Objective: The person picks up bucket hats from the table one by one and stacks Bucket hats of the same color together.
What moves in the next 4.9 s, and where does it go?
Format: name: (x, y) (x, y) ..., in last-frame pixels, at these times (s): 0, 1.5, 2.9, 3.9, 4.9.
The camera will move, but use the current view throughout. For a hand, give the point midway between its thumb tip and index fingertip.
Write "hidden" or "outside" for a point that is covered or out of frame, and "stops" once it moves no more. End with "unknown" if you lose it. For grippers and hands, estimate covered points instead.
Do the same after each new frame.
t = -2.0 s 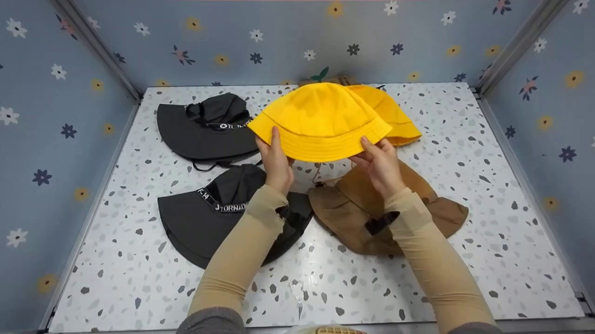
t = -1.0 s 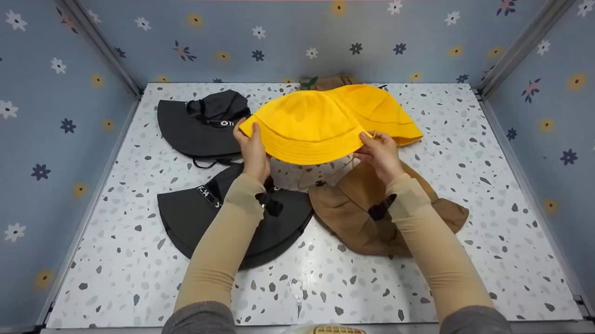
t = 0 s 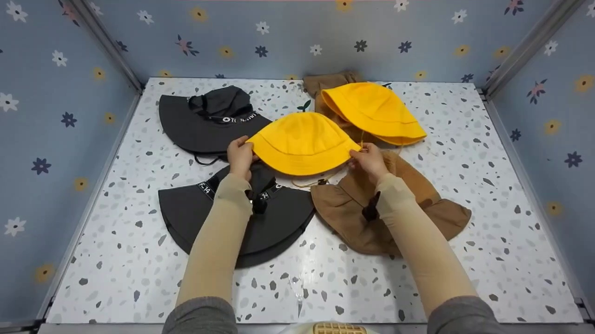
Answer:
yellow bucket hat: (376, 112) (376, 112) (376, 112) (377, 108) (387, 99)
left hand: (243, 136) (247, 141) (268, 127) (307, 141) (313, 136)
right hand: (346, 144) (344, 147) (373, 124) (376, 124) (371, 111)

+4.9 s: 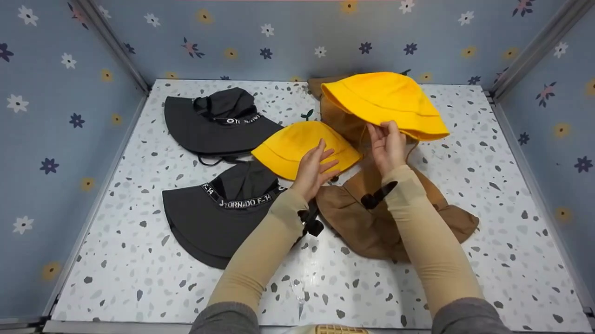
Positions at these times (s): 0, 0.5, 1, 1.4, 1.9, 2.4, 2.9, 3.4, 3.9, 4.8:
yellow bucket hat: (385, 105) (363, 108) (345, 120) (337, 126) (331, 127) (325, 126) (323, 125) (326, 125) (329, 126) (316, 132)
left hand: (316, 138) (319, 129) (311, 127) (301, 124) (302, 129) (296, 130) (291, 129) (286, 127) (269, 121) (253, 126)
right hand: (375, 114) (355, 126) (340, 141) (334, 149) (337, 150) (352, 140) (358, 135) (362, 133) (365, 132) (360, 134)

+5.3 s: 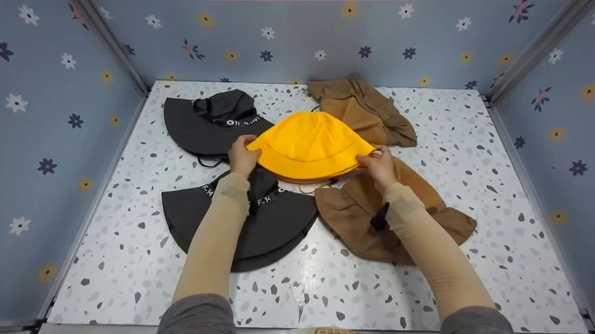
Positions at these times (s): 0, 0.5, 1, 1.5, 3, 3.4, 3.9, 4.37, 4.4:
left hand: (252, 138) (253, 141) (253, 143) (253, 145) (263, 148) (266, 141) (301, 132) (326, 156) (326, 156)
right hand: (356, 147) (351, 146) (348, 149) (348, 150) (362, 141) (372, 137) (367, 132) (382, 120) (383, 119)

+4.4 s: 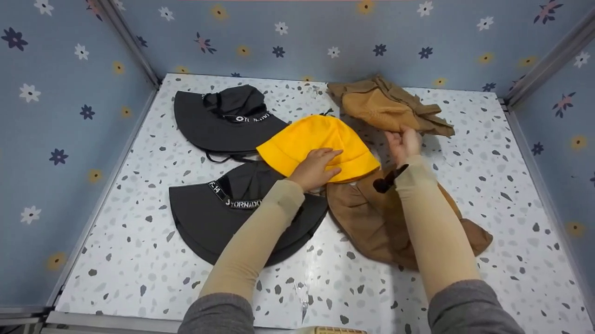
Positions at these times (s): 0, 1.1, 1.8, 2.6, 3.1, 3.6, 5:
brown bucket hat with knit crown: (390, 107) (399, 105) (395, 103) (374, 98) (357, 104) (369, 126) (388, 124)
left hand: (336, 156) (340, 118) (345, 104) (327, 100) (310, 102) (319, 108) (341, 130)
right hand: (396, 120) (398, 110) (386, 122) (377, 136) (395, 143) (394, 146) (384, 146)

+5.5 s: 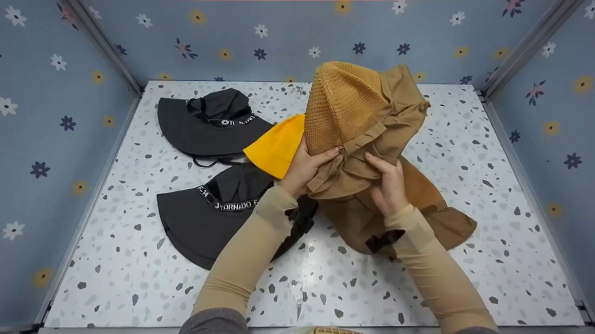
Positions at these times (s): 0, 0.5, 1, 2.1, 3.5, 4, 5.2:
brown bucket hat with knit crown: (361, 124) (356, 135) (355, 137) (359, 132) (373, 144) (398, 165) (400, 198)
left hand: (324, 132) (317, 137) (314, 136) (305, 137) (320, 149) (319, 148) (339, 174)
right hand: (362, 142) (377, 135) (375, 138) (370, 147) (406, 167) (433, 186) (455, 216)

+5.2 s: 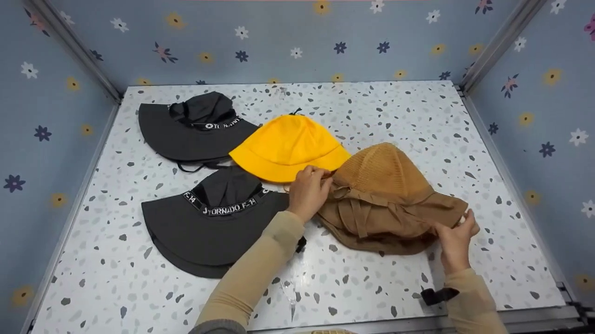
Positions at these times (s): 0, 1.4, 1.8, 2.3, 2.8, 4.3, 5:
left hand: (326, 172) (363, 187) (363, 190) (363, 191) (355, 184) (182, 148) (185, 151)
right hand: (440, 208) (390, 186) (388, 188) unknown

